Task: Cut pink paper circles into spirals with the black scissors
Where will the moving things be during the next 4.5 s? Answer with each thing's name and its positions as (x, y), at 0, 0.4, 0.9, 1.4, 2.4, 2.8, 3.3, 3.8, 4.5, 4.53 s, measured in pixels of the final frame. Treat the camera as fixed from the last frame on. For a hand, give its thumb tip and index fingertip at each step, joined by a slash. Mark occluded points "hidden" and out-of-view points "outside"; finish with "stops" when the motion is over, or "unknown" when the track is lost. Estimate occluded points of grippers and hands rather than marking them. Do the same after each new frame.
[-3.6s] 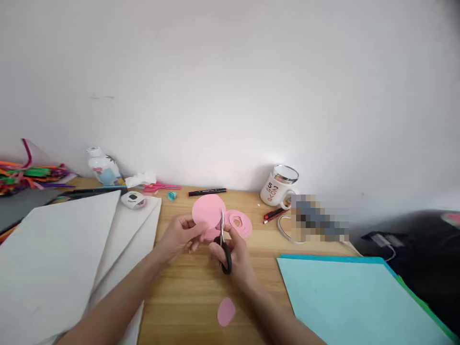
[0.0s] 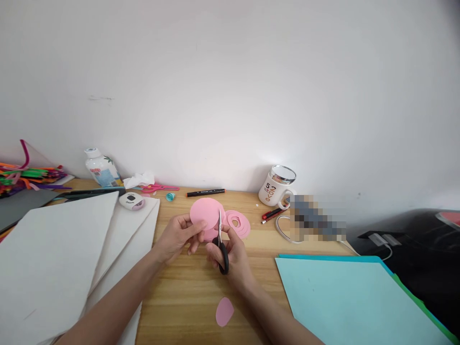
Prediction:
right hand: (206, 244)/(216, 233) (208, 245)/(217, 230) (209, 243)/(216, 231) (208, 241)/(217, 231) (205, 247)/(215, 230) (206, 245)/(214, 233) (206, 244)/(215, 232) (200, 252)/(211, 236) (204, 248)/(212, 237) (204, 248)/(212, 237)

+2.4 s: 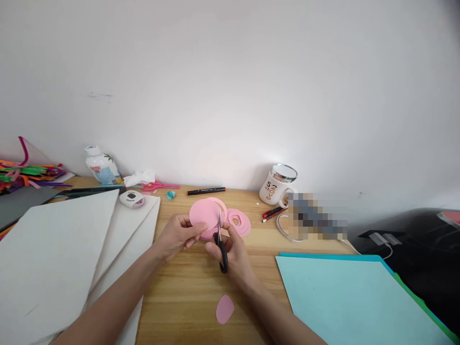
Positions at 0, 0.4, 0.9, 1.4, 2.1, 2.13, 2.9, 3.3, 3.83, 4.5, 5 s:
right hand: (205, 245)/(216, 229) (206, 243)/(215, 231) (207, 242)/(216, 231) (200, 250)/(211, 234) (204, 246)/(212, 235) (204, 246)/(212, 236) (203, 247)/(211, 237) (200, 253)/(211, 236) (204, 249)/(214, 239) stops

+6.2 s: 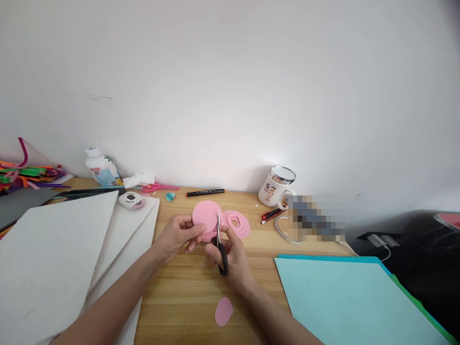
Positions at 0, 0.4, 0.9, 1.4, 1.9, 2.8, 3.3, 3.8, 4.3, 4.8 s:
right hand: (205, 245)/(215, 235) (205, 245)/(214, 236) (200, 254)/(211, 236) (204, 249)/(212, 236) (205, 246)/(213, 238) (201, 247)/(208, 238) (203, 250)/(212, 234) (205, 245)/(214, 235) (204, 246)/(212, 235) (200, 253)/(212, 235)

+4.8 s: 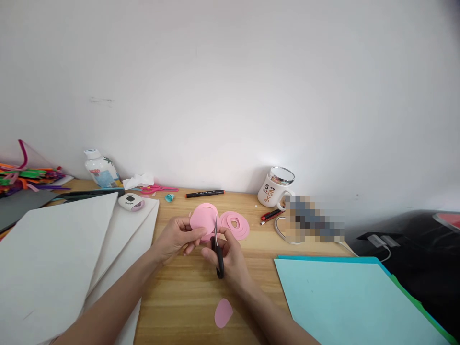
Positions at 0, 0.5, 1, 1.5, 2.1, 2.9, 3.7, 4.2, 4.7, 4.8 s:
left hand: (208, 231)/(199, 240) (207, 228)/(198, 238) (206, 227)/(199, 236) (204, 222)/(198, 230) (208, 231)/(199, 238) (205, 227)/(200, 235) (204, 220)/(198, 230) (207, 228)/(202, 236) stops
right hand: (199, 254)/(211, 236) (203, 249)/(211, 237) (203, 248)/(211, 238) (203, 248)/(210, 238) (201, 253)/(212, 236) (203, 248)/(212, 237) (199, 251)/(210, 240) (197, 260)/(209, 241) (201, 253)/(206, 245) (202, 253)/(207, 246)

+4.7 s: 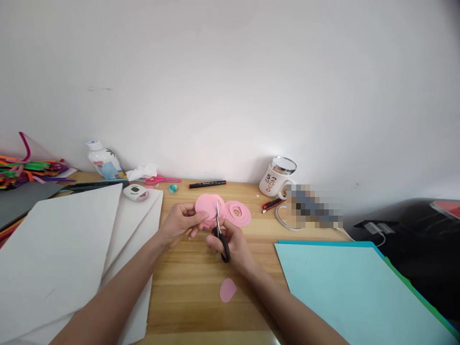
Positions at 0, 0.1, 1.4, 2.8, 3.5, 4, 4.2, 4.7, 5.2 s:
left hand: (211, 216)/(204, 221) (211, 216)/(204, 221) (213, 217)/(207, 223) (211, 216)/(205, 228) (213, 218)/(206, 228) (210, 214)/(205, 221) (209, 213)/(202, 220) (211, 214)/(204, 224) (213, 219)/(207, 231)

